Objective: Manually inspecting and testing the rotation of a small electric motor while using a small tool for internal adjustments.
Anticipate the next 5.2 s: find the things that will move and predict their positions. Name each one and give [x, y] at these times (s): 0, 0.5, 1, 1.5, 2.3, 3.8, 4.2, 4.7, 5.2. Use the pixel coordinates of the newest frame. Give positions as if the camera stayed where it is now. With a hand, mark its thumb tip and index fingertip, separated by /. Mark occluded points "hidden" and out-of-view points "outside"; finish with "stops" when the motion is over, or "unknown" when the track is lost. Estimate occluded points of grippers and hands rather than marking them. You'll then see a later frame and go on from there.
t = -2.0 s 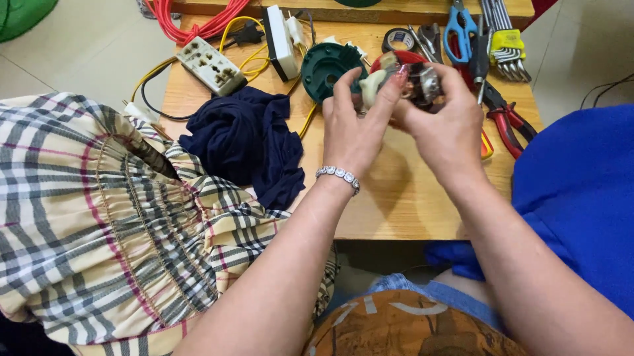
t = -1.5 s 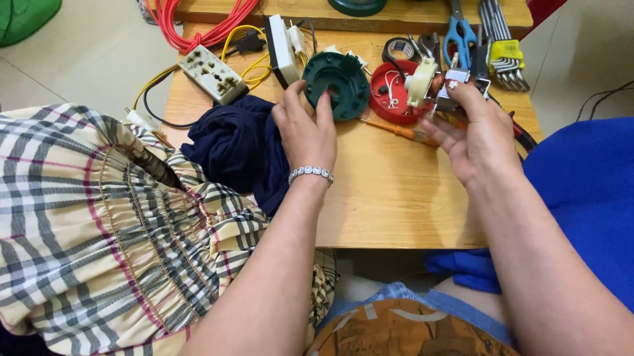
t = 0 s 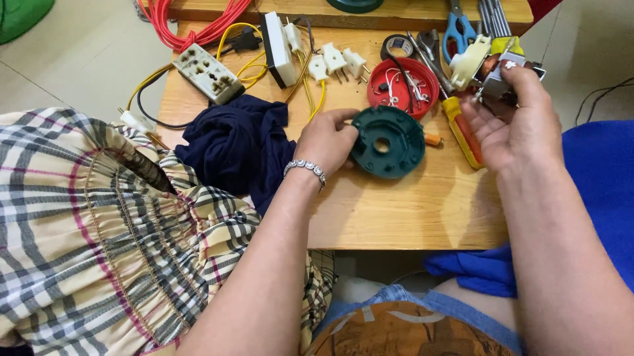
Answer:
small electric motor with white plastic fan: [492, 71] [493, 70] [489, 72] [487, 71] [429, 87] [390, 113] [388, 117] stops
left hand: [348, 133]/[356, 118] [345, 138]/[354, 132] [343, 137]/[349, 130] [339, 133]/[346, 122] [338, 132]/[348, 126] [339, 126]/[345, 118] stops
right hand: [513, 70]/[499, 69] [513, 70]/[502, 72] [510, 70]/[499, 73] [507, 72]/[500, 74] [444, 88]/[433, 79] [399, 133]/[396, 81] [398, 136]/[391, 85] [394, 140]/[387, 89] [394, 147]/[386, 81]

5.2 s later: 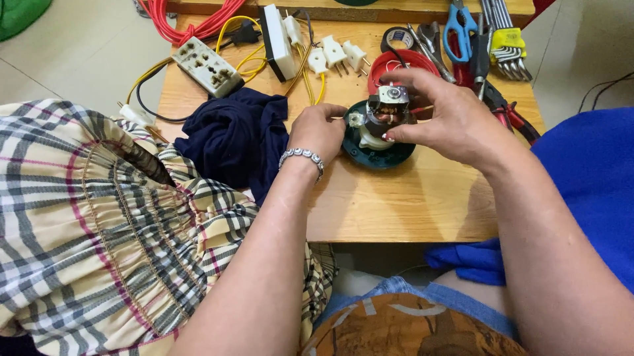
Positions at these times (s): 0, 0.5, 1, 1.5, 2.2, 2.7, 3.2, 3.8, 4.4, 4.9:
left hand: [338, 123]/[343, 117] [351, 117]/[344, 105] [358, 146]/[351, 106] [357, 145]/[353, 108] [354, 146]/[350, 111] [348, 140]/[349, 110] [350, 136]/[351, 107] [350, 135]/[352, 108] [350, 138]/[348, 115] [351, 139]/[349, 115]
right hand: [393, 144]/[384, 77] [426, 140]/[420, 116] [410, 155]/[405, 113] [411, 151]/[406, 115] [407, 148]/[407, 121] [409, 149]/[411, 120] [411, 147]/[412, 123] [417, 142]/[411, 121] [419, 127]/[410, 116] [417, 134]/[411, 109]

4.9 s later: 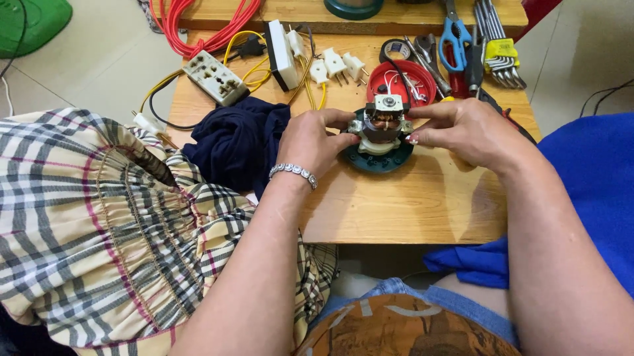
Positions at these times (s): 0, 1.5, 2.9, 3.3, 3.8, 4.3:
left hand: [350, 143]/[349, 122] [352, 141]/[351, 121] [352, 140]/[345, 126] [351, 144]/[348, 119] [314, 141]/[334, 108] [329, 125]/[334, 116]
right hand: [414, 138]/[408, 115] [411, 142]/[406, 119] [410, 142]/[405, 121] [415, 144]/[408, 115] [441, 131]/[437, 127] [451, 98]/[448, 92]

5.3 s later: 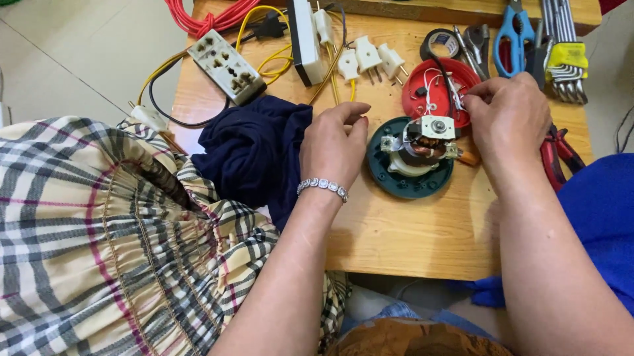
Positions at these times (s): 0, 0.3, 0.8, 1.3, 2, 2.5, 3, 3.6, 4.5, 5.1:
left hand: [360, 123]/[365, 113] [361, 123]/[365, 111] [351, 116]/[352, 105] [384, 110]/[388, 100] [406, 114]/[406, 98] [408, 107]/[407, 102] [377, 102]/[376, 100] [371, 104]/[365, 105] [368, 129]/[368, 119] [371, 140]/[373, 129]
right hand: [471, 97]/[476, 95] [474, 92]/[480, 93] [490, 105]/[490, 104] [438, 101]/[433, 96] [429, 106]/[420, 103] [428, 105]/[418, 101] [437, 105]/[429, 101] [456, 108]/[451, 89] [441, 156]/[446, 137] [445, 163]/[440, 148]

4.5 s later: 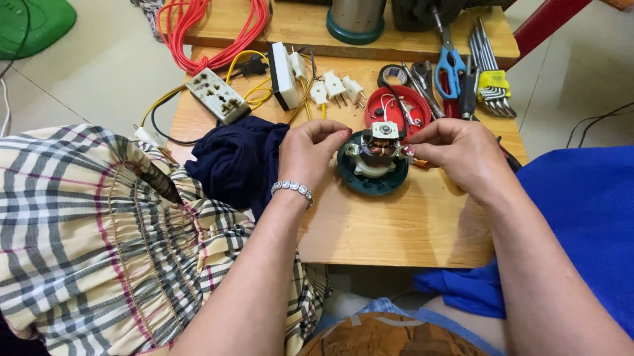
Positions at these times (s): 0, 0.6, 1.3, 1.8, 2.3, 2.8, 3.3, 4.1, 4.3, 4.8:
left hand: [346, 138]/[347, 131] [350, 148]/[351, 140] [351, 148]/[355, 138] [350, 148]/[354, 139] [349, 149]/[355, 139] [352, 147]/[359, 140] [348, 149]/[349, 140] [350, 150]/[355, 142] [351, 151]/[356, 139] [354, 160]/[352, 135]
right hand: [409, 158]/[413, 142] [412, 164]/[408, 152] [412, 156]/[413, 144] [418, 145]/[416, 141] [412, 148]/[412, 144] [411, 148]/[410, 146] [411, 150]/[408, 148] [415, 143]/[409, 151] [415, 143]/[408, 152] [410, 178]/[405, 150]

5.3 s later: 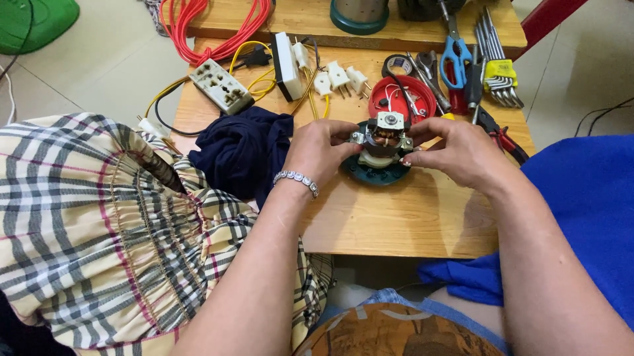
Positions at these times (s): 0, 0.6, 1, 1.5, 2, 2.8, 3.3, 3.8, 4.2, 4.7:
left hand: [357, 153]/[356, 127] [358, 152]/[354, 128] [358, 152]/[355, 129] [357, 153]/[355, 128] [354, 155]/[354, 130] [353, 154]/[355, 133] [354, 153]/[356, 131] [355, 157]/[360, 125] [388, 167]/[370, 108] [395, 162]/[372, 115]
right hand: [410, 165]/[410, 137] [410, 161]/[411, 140] [411, 161]/[412, 142] [417, 156]/[413, 137] [419, 151]/[412, 131] [419, 141]/[415, 134] [437, 126]/[435, 126] [434, 126]/[430, 117] [428, 133]/[417, 127] [418, 153]/[408, 138]

